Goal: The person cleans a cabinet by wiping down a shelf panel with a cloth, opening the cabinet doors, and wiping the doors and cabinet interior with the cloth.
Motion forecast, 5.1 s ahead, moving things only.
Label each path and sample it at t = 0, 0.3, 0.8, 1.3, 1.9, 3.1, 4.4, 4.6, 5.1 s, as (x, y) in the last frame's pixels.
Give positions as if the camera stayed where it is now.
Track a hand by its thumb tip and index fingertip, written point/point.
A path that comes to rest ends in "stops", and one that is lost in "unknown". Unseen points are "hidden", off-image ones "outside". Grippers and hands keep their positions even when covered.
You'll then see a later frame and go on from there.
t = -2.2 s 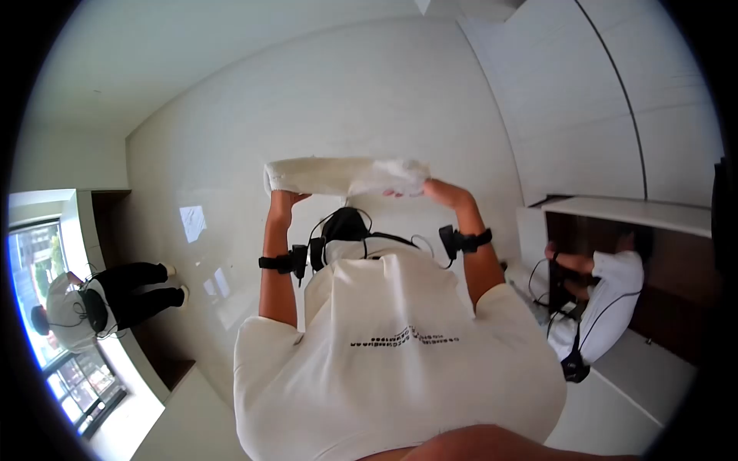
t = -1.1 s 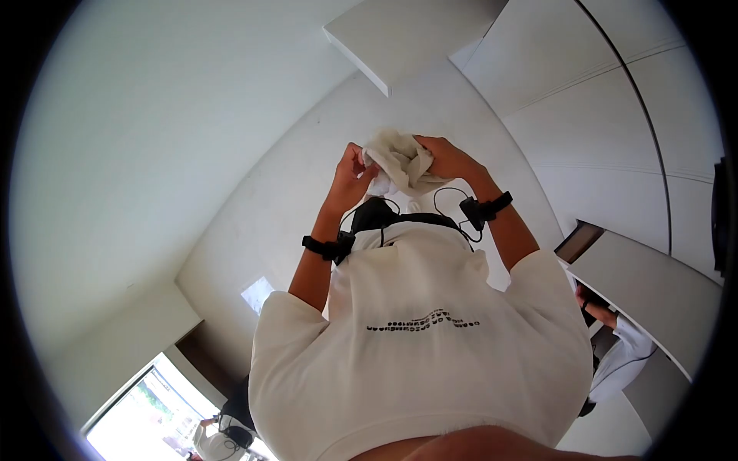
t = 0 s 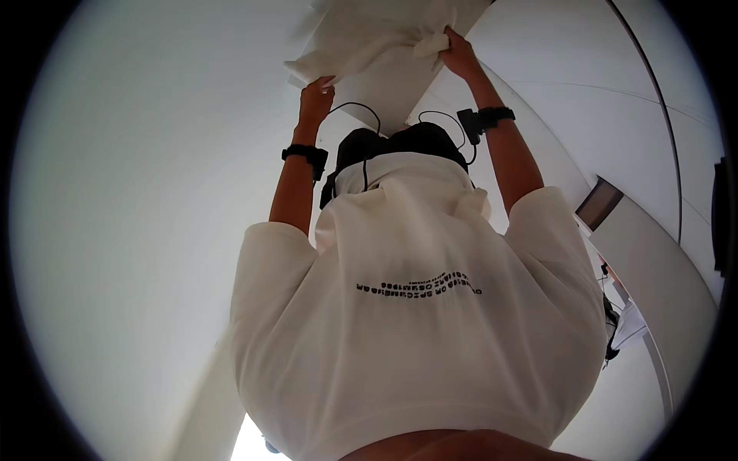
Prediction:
white cleaning cloth: (369, 40) (384, 99) (402, 43) (396, 80) (376, 93) (430, 46) (448, 83) (452, 50) (452, 41)
left hand: (336, 87)/(335, 78) (358, 131)/(351, 127) (346, 65)/(350, 55) (378, 117)/(375, 113) (345, 110)/(338, 104) (354, 133)/(333, 104) (340, 137)/(331, 103) (338, 132)/(321, 102) (373, 156)/(354, 136)
right hand: (439, 48)/(436, 28) (442, 116)/(432, 110) (463, 55)/(466, 41) (421, 90)/(414, 69) (397, 102)/(379, 85) (426, 55)/(430, 39) (451, 95)/(447, 89) (455, 61)/(448, 52) (458, 40)/(450, 26)

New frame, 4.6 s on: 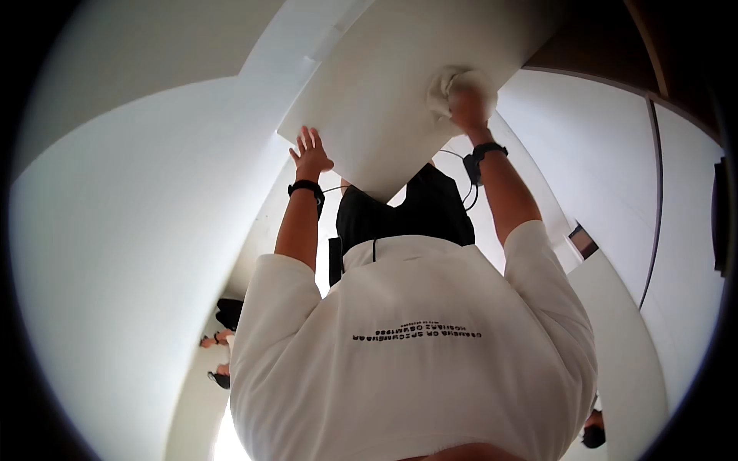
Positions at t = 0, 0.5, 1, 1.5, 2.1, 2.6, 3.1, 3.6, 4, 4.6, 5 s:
white cleaning cloth: (455, 92) (456, 79) (424, 102) (428, 88) (364, 151) (355, 189) (397, 105) (339, 176) (368, 98) (331, 137) (328, 180)
left hand: (323, 161)/(310, 127) (356, 190)/(339, 167) (378, 217)/(359, 199) (381, 204)/(363, 193) (381, 203)/(356, 199) (380, 197)/(351, 198) (387, 196)/(366, 192) (385, 199)/(360, 195) (396, 190)/(364, 184) (393, 198)/(374, 189) (418, 200)/(408, 205)
right hand: (456, 105)/(450, 94) (463, 80)/(459, 63) (443, 129)/(423, 94) (462, 98)/(418, 67) (366, 158)/(372, 139) (353, 181)/(351, 169) (391, 113)/(389, 96) (332, 171)/(327, 170) (376, 79)/(365, 61) (343, 163)/(326, 141) (340, 188)/(329, 182)

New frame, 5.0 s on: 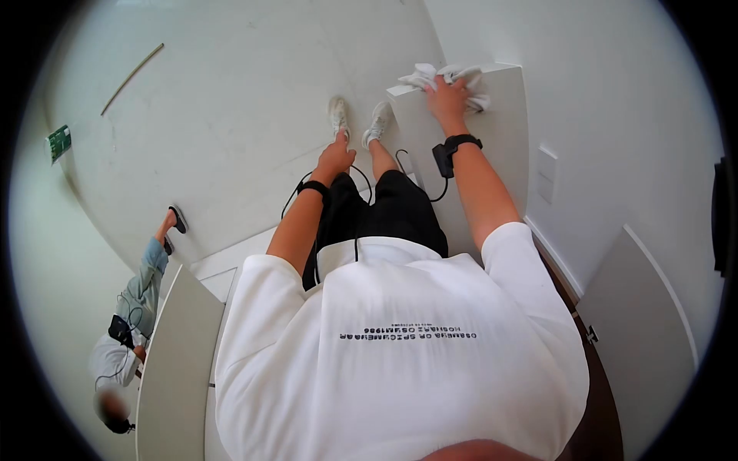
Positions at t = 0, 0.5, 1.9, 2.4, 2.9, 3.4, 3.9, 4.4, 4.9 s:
white cleaning cloth: (445, 85) (440, 99) (473, 115) (516, 193) (535, 193) (514, 194) (498, 209) (498, 185) (504, 176)
left hand: (352, 151)/(342, 130) (375, 160)/(372, 138) (388, 74)/(406, 62) (493, 197)/(528, 191) (535, 192)/(550, 203) (525, 158)/(522, 140) (504, 164)/(509, 160) (509, 164)/(509, 147) (527, 115)/(528, 139)
right hand: (428, 89)/(438, 80) (429, 98)/(437, 85) (449, 98)/(459, 96) (539, 197)/(526, 192) (545, 202)/(520, 201) (511, 259)/(517, 268) (503, 215)/(505, 220) (479, 202)/(485, 197) (490, 184)/(495, 182)

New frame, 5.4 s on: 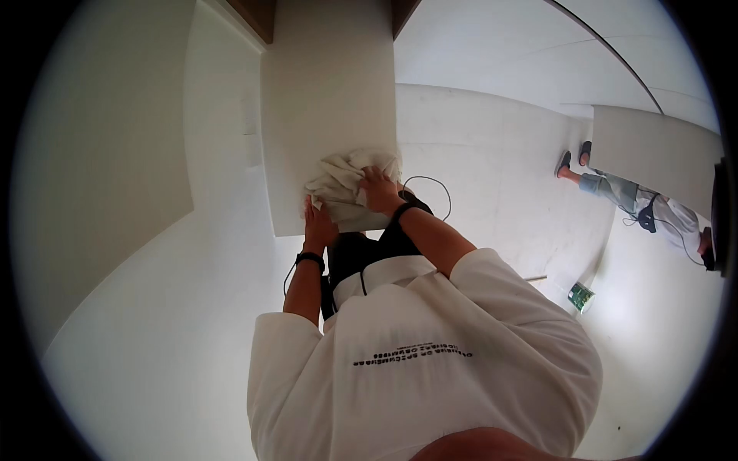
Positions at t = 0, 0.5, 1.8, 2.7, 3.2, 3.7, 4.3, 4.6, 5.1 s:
white cleaning cloth: (349, 181) (345, 175) (359, 191) (359, 217) (416, 222) (516, 221) (570, 119) (585, 72) (588, 90)
white lower cabinet door: (470, 41) (470, 41) (470, 41) (470, 41) (470, 41) (470, 41) (470, 41) (470, 41) (500, 29)
left hand: (331, 223)/(320, 198) (328, 195)/(317, 177) (357, 237)/(358, 225) (349, 243)/(352, 235) (380, 241)/(376, 223) (511, 217)/(510, 191) (554, 39)/(564, 23) (534, 31)/(552, 17) outside
right hand: (369, 197)/(360, 180) (375, 176)/(369, 173) (374, 209)/(357, 180) (369, 217)/(363, 208) (437, 232)/(430, 222) (528, 213)/(518, 205) (586, 100)/(588, 92) (595, 59)/(603, 53) (608, 69)/(613, 58)

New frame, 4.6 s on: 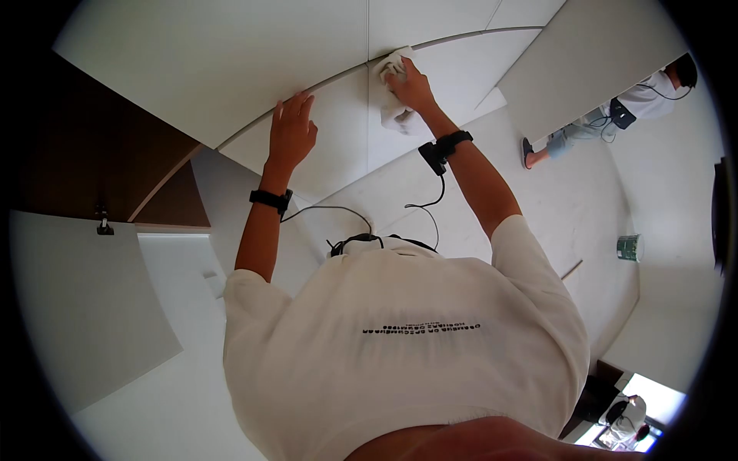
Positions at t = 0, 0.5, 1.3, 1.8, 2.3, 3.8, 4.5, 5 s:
white cleaning cloth: (394, 93) (427, 97) (364, 142) (369, 178) (406, 213) (398, 188) (384, 162) (365, 99)
white lower cabinet door: (314, 141) (309, 136) (321, 153) (357, 150) (372, 147) (373, 160) stops
left hand: (310, 121)/(311, 97) (248, 155)/(235, 133) (283, 188)/(273, 180) (356, 210)/(338, 199) (394, 228)/(387, 195) (408, 117)/(412, 113) (355, 212)/(365, 205) (356, 148)/(361, 145)
right hand: (387, 76)/(400, 58) (426, 61)/(428, 45) (363, 92)/(356, 67) (368, 173)/(347, 147) (418, 233)/(400, 211) (395, 224)/(397, 184) (393, 172)/(381, 145) (370, 96)/(356, 78)

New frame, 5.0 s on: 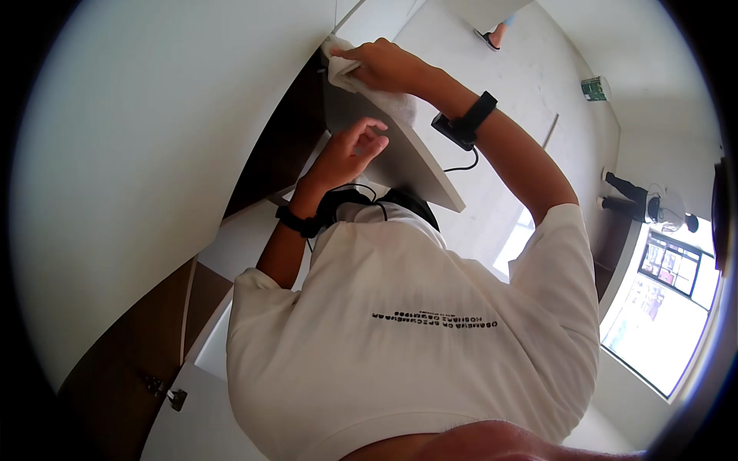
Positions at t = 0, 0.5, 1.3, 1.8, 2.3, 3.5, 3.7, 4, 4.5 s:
white cleaning cloth: (357, 76) (379, 93) (390, 109) (408, 140) (448, 185) (456, 189) (447, 176) (433, 188) (457, 190)
white lower cabinet door: (386, 141) (386, 141) (386, 141) (386, 141) (390, 124) (394, 114) stops
left hand: (385, 142)/(384, 134) (402, 149)/(400, 145) (408, 66)/(406, 62) (381, 114)/(391, 87) (417, 166)/(422, 162) (440, 147)/(446, 150) stops
right hand: (363, 70)/(331, 55) (394, 107)/(376, 87) (397, 124)/(386, 103) (413, 158)/(406, 138) (448, 200)/(445, 180) (454, 180)/(450, 173) (430, 177)/(431, 172) (425, 178)/(424, 172) (456, 180)/(447, 165)

